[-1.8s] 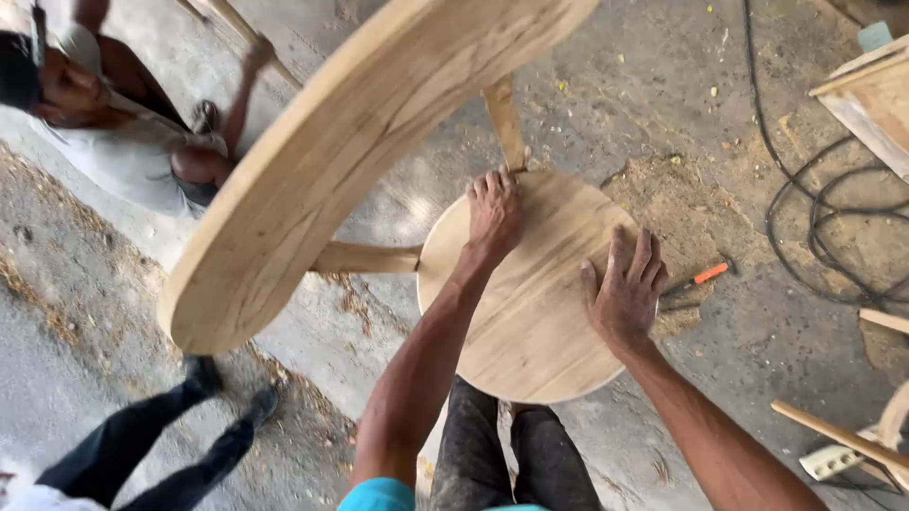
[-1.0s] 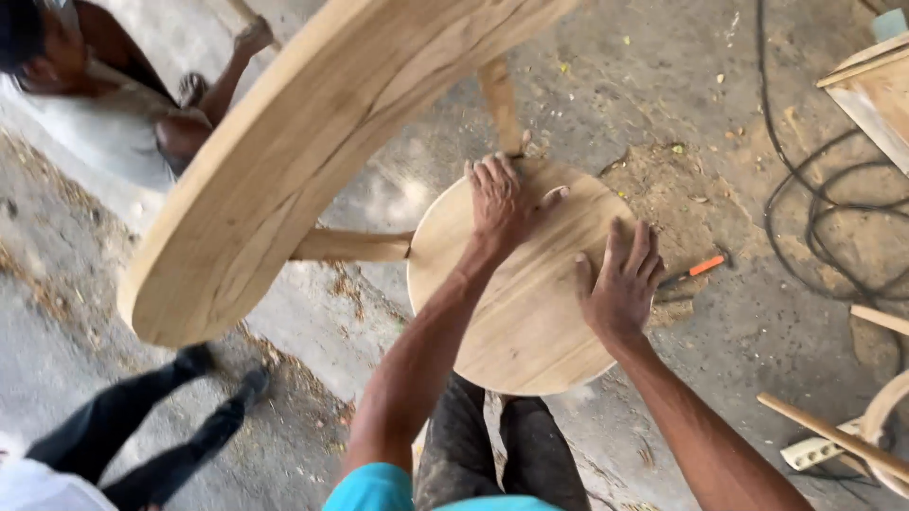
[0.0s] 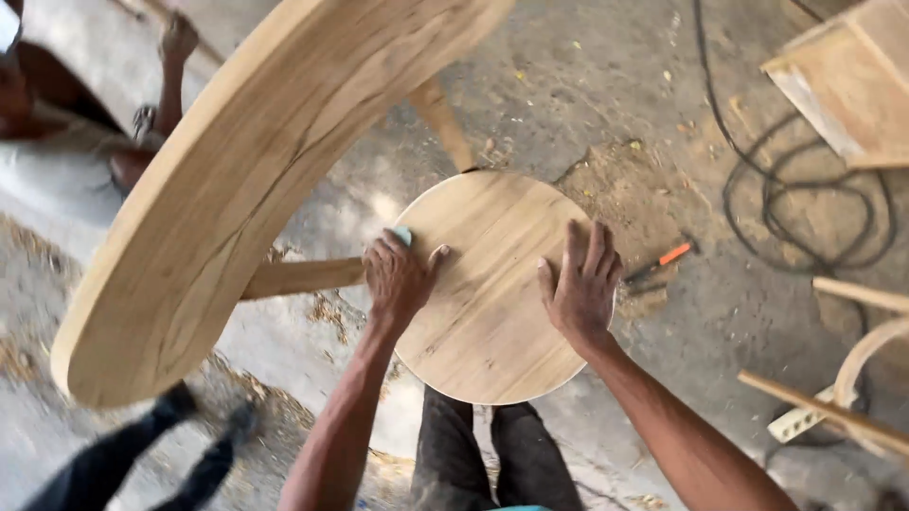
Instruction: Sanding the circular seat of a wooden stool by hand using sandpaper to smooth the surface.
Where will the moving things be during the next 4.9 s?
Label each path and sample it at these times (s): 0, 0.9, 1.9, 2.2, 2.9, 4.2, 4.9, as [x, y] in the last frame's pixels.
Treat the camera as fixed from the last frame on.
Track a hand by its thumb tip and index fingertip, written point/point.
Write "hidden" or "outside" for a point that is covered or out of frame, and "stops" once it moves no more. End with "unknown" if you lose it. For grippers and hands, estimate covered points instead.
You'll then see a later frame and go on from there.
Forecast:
small piece of sandpaper: [399, 237] hidden [455, 199] [589, 243] [548, 182] [536, 176] [534, 178]
left hand: [447, 250]/[385, 235] [477, 229]/[416, 220] [471, 217]/[467, 213] [571, 240]/[585, 231] [495, 203]/[473, 186] stops
right hand: [542, 263]/[570, 225] [540, 262]/[571, 224] [549, 260]/[575, 218] [603, 239]/[585, 230] [545, 185]/[530, 159] [547, 193]/[518, 160] [538, 184]/[514, 163]

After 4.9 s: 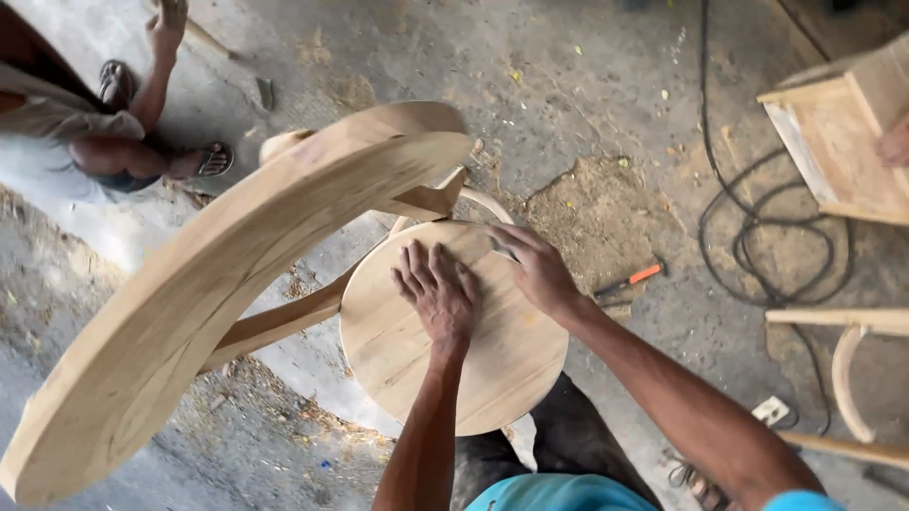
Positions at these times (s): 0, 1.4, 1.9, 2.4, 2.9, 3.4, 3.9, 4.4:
small piece of sandpaper: [503, 248] hidden [526, 265] [507, 249] [570, 320] [569, 307] [575, 342] [561, 401]
left hand: [461, 266]/[437, 245] [466, 268]/[444, 244] [465, 266]/[442, 243] [466, 262]/[446, 239] [470, 267]/[451, 244] [475, 268]/[457, 248] stops
right hand: [506, 253]/[485, 231] [509, 265]/[497, 222] [503, 278]/[520, 236] [490, 260]/[512, 222] [555, 328]/[576, 293] [555, 311]/[573, 281] [567, 349]/[572, 327] [550, 405]/[557, 388]

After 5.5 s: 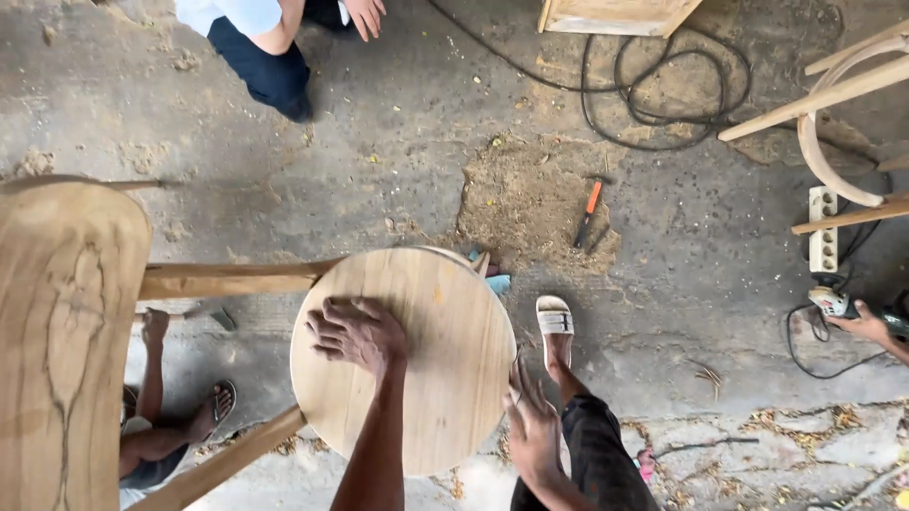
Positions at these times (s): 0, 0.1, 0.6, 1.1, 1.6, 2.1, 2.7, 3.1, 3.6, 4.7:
small piece of sandpaper: [514, 386] [511, 373] [496, 308] [507, 356] [518, 406] [517, 399] [514, 389] [515, 377] [494, 299] [783, 504]
left hand: [357, 301]/[326, 302] [358, 301]/[328, 301] [356, 301]/[323, 304] [359, 305]/[327, 305] [363, 296]/[333, 296] [361, 296]/[331, 298] [362, 299]/[333, 301] [361, 293]/[332, 297] [360, 295]/[330, 297] [535, 417]/[539, 397]
right hand: [506, 398]/[510, 369] [506, 381]/[512, 350] [494, 321]/[496, 290] [501, 369]/[500, 346] [508, 415]/[507, 394] [510, 344]/[511, 313] [511, 397]/[512, 368] [508, 392]/[508, 364] [497, 312]/[494, 283] outside

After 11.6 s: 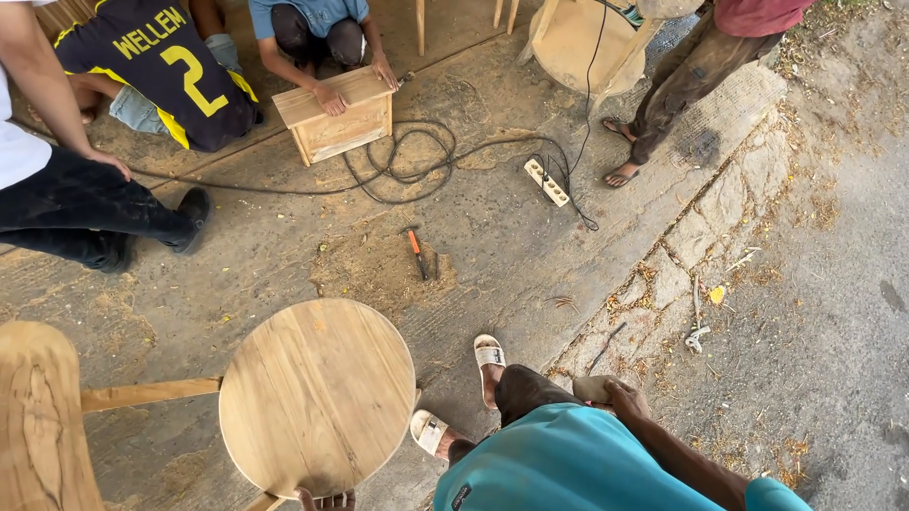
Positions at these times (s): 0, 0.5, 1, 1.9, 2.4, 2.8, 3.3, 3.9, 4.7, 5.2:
small piece of sandpaper: [591, 389] [591, 390] [580, 366] [407, 484] hidden hidden hidden [312, 484] stops
right hand: [608, 377]/[609, 378] [608, 379]/[609, 380] [593, 356]/[592, 354] [431, 407]/[427, 407] [335, 410]/[317, 400] [331, 417]/[313, 404] [329, 417]/[304, 407] [333, 411]/[310, 401] [335, 409]/[314, 395] [345, 408]/[318, 397]

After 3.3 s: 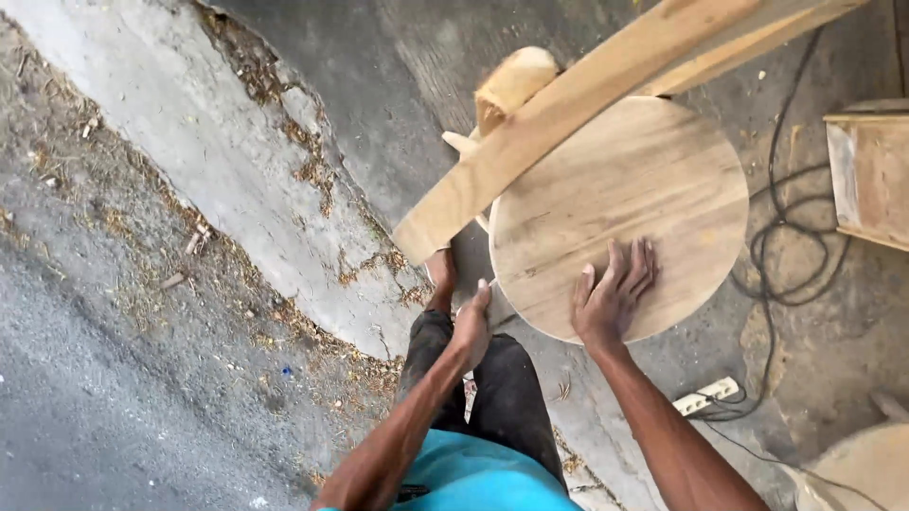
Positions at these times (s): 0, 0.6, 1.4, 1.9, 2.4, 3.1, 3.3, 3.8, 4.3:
small piece of sandpaper: hidden [526, 263] [517, 256] [513, 251] [517, 207] [504, 264] [508, 274] [517, 299] [525, 323]
left hand: [486, 276]/[502, 286] [535, 261]/[537, 224] [516, 245]/[503, 214] [518, 252]/[504, 225] [521, 210]/[507, 186] [511, 263]/[491, 240] [548, 346]/[524, 324] [526, 280]/[506, 262] [536, 329]/[515, 307]

